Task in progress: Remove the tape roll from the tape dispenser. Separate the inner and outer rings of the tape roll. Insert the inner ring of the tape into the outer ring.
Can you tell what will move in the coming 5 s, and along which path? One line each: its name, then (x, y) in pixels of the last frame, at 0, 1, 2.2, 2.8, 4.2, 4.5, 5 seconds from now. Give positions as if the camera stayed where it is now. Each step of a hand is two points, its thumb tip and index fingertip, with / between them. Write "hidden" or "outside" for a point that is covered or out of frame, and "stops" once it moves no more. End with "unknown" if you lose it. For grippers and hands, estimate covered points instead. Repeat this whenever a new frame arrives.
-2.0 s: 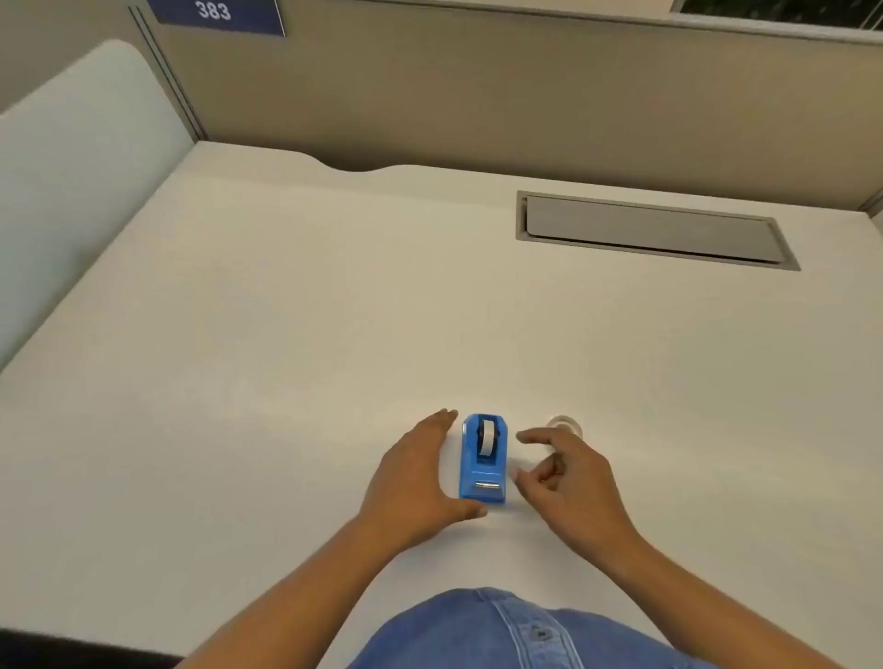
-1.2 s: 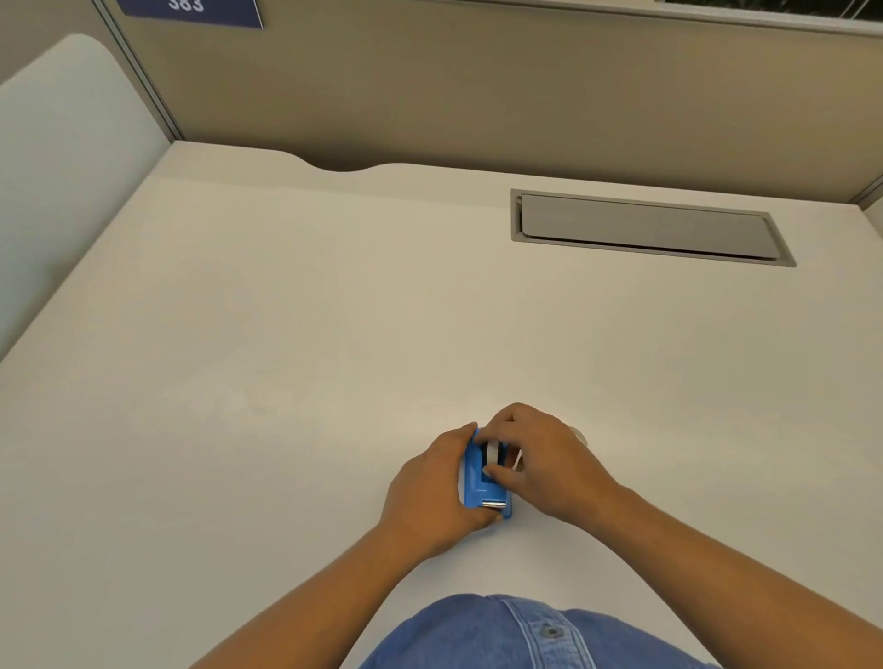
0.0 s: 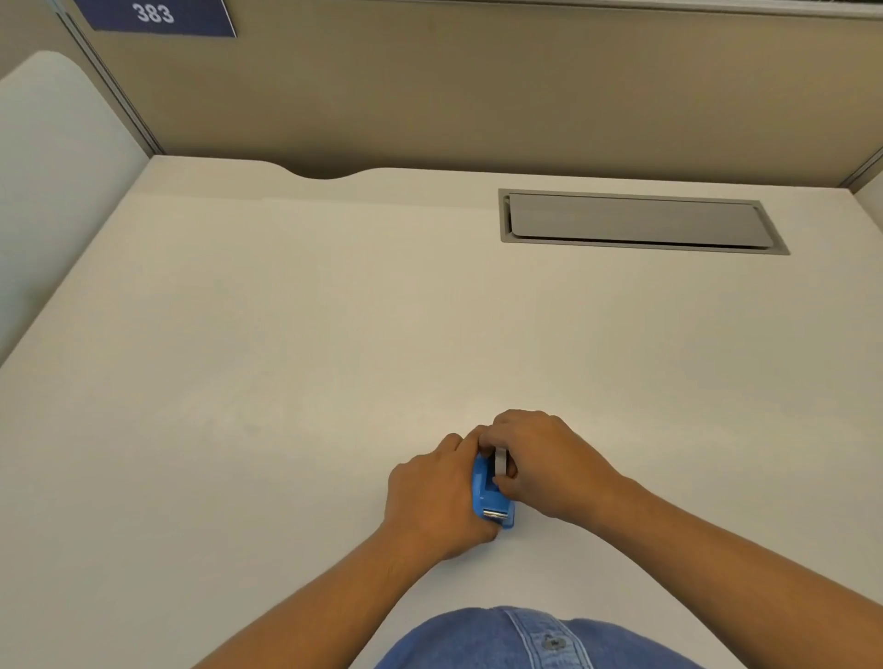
white empty tape ring: (501, 461) (538, 478) (602, 585) (568, 505) (566, 511) (566, 511) hidden
black plastic tape spindle: (493, 463) (521, 474) (543, 516) (521, 505) (501, 511) (514, 506) (549, 522)
clear tape roll: (575, 449) (575, 449) (575, 449) (575, 449) (594, 443) (592, 473) (588, 537)
left hand: (507, 518)/(484, 447) (514, 482)/(506, 448) (545, 542)/(540, 490) (525, 533)/(517, 486) (502, 534)/(502, 496) (516, 534)/(507, 490) (565, 558)/(531, 502)
right hand: (500, 469)/(484, 460) (524, 493)/(512, 475) (572, 553)/(571, 483) (553, 513)/(555, 457) (588, 456)/(571, 416) (585, 475)/(585, 432) (577, 575)/(577, 487)

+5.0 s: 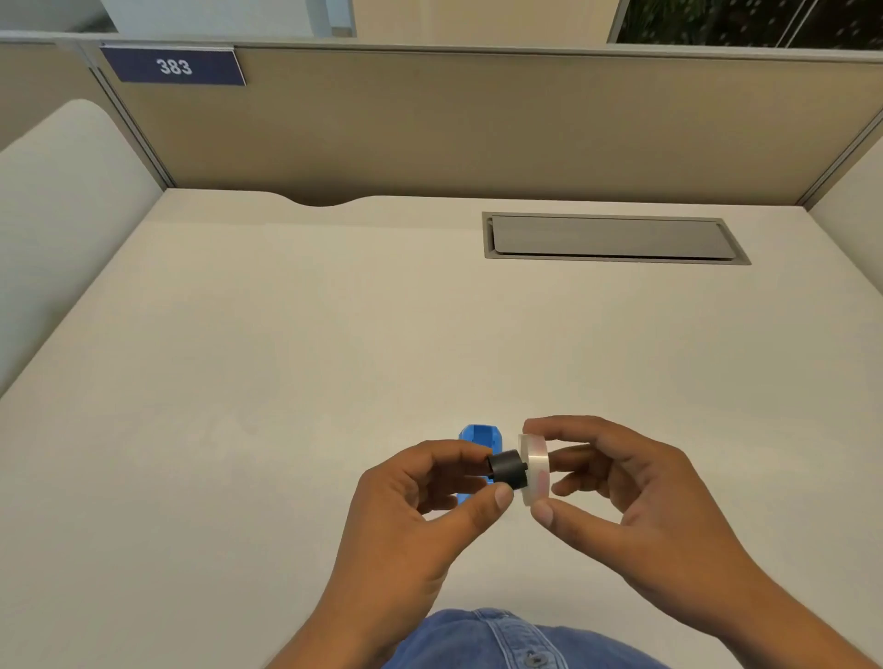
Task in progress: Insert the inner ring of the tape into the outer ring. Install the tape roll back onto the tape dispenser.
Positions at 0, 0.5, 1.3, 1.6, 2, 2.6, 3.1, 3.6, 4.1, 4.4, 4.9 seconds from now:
black plastic tape spindle: (508, 469) (509, 476) (502, 470) (499, 462) (492, 449) (481, 440) (479, 451) (477, 447) stops
clear tape roll: (535, 469) (523, 479) (503, 469) (501, 461) (497, 448) (485, 440) (484, 452) (483, 447) stops
left hand: (520, 494)/(494, 455) (511, 507)/(505, 459) (489, 470)/(499, 460) (484, 463)/(498, 457) (479, 451)/(483, 442) (475, 437)/(464, 410) (465, 459)/(457, 414) (494, 493)/(476, 419) (500, 493)/(466, 406) (498, 496)/(468, 411) (495, 496)/(476, 425)
right hand: (532, 511)/(529, 433) (519, 532)/(531, 473) (526, 486)/(511, 459) (520, 472)/(515, 458) (508, 453)/(508, 437) (496, 443)/(500, 426) (494, 471)/(489, 420) (479, 468)/(480, 426) (482, 465)/(485, 423) stops

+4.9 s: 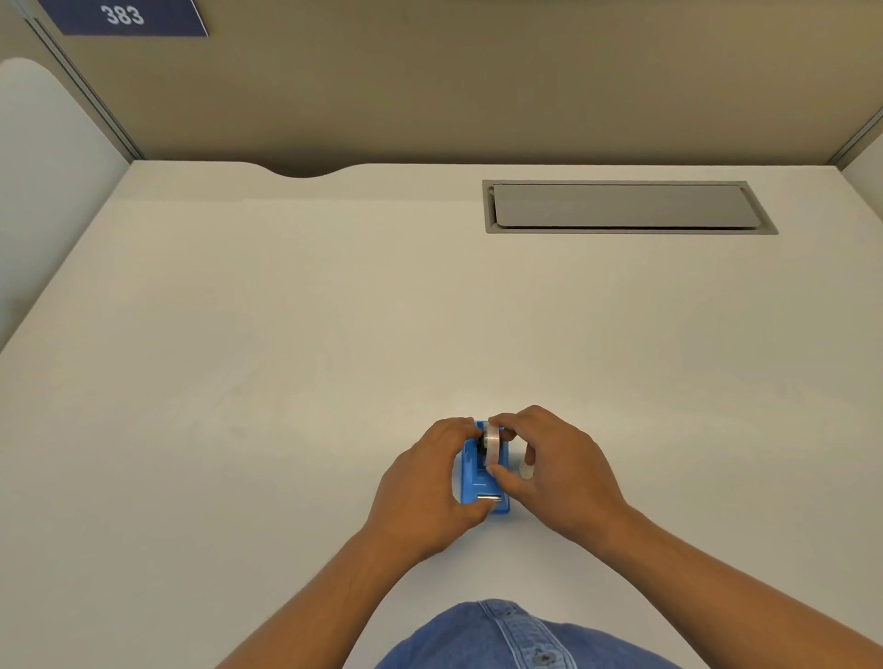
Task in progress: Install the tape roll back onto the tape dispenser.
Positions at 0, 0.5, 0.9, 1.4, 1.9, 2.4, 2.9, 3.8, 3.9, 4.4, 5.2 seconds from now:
black plastic tape spindle: (484, 444) (483, 440) (485, 442) (494, 446) (495, 448) (496, 451) (498, 454) (498, 453) (499, 456) (494, 453) (486, 448)
left hand: (502, 503)/(481, 425) (506, 500)/(468, 407) (510, 502)/(468, 405) (509, 498)/(469, 406) (506, 500)/(468, 411) (508, 493)/(473, 407) (485, 450)/(492, 429) (483, 424)/(486, 427) (482, 425)/(486, 428) (486, 432)/(487, 428) (494, 514)/(474, 399)
right hand: (487, 467)/(491, 421) (486, 462)/(489, 417) (487, 463)/(490, 420) (480, 459)/(479, 427) (479, 465)/(483, 424) (479, 471)/(486, 422) (482, 465)/(482, 423) (486, 468)/(488, 427) (486, 473)/(488, 429) (493, 448)/(492, 443) (492, 481)/(489, 481)

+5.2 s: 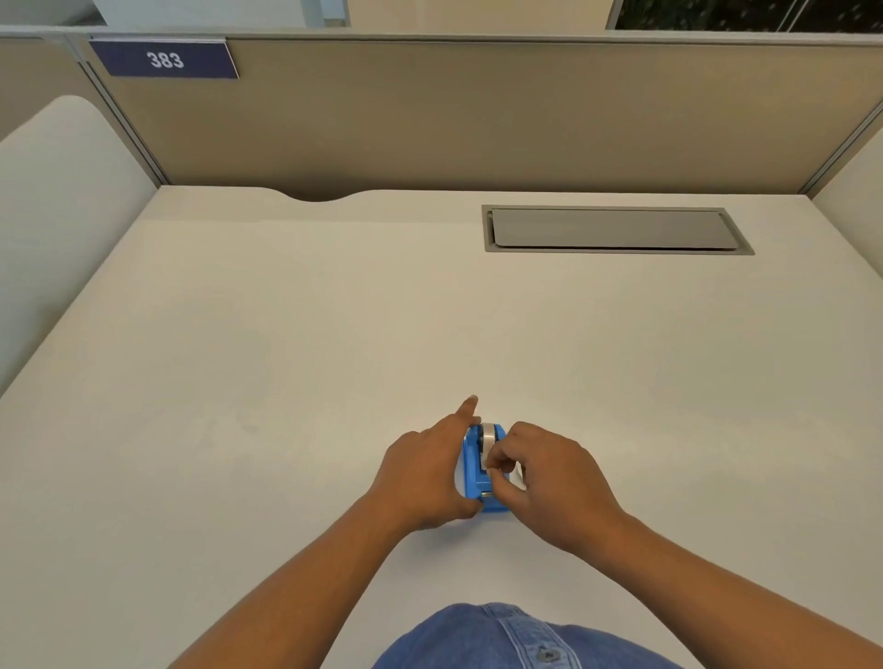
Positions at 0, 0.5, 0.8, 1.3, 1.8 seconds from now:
left hand: (492, 504)/(474, 396) (496, 509)/(475, 400) (499, 517)/(477, 404) (511, 505)/(476, 406) (509, 507)/(476, 410)
right hand: (490, 468)/(488, 469) (503, 542)/(511, 537) (496, 522)/(506, 520) (501, 533)/(511, 533) (499, 535)/(511, 533)

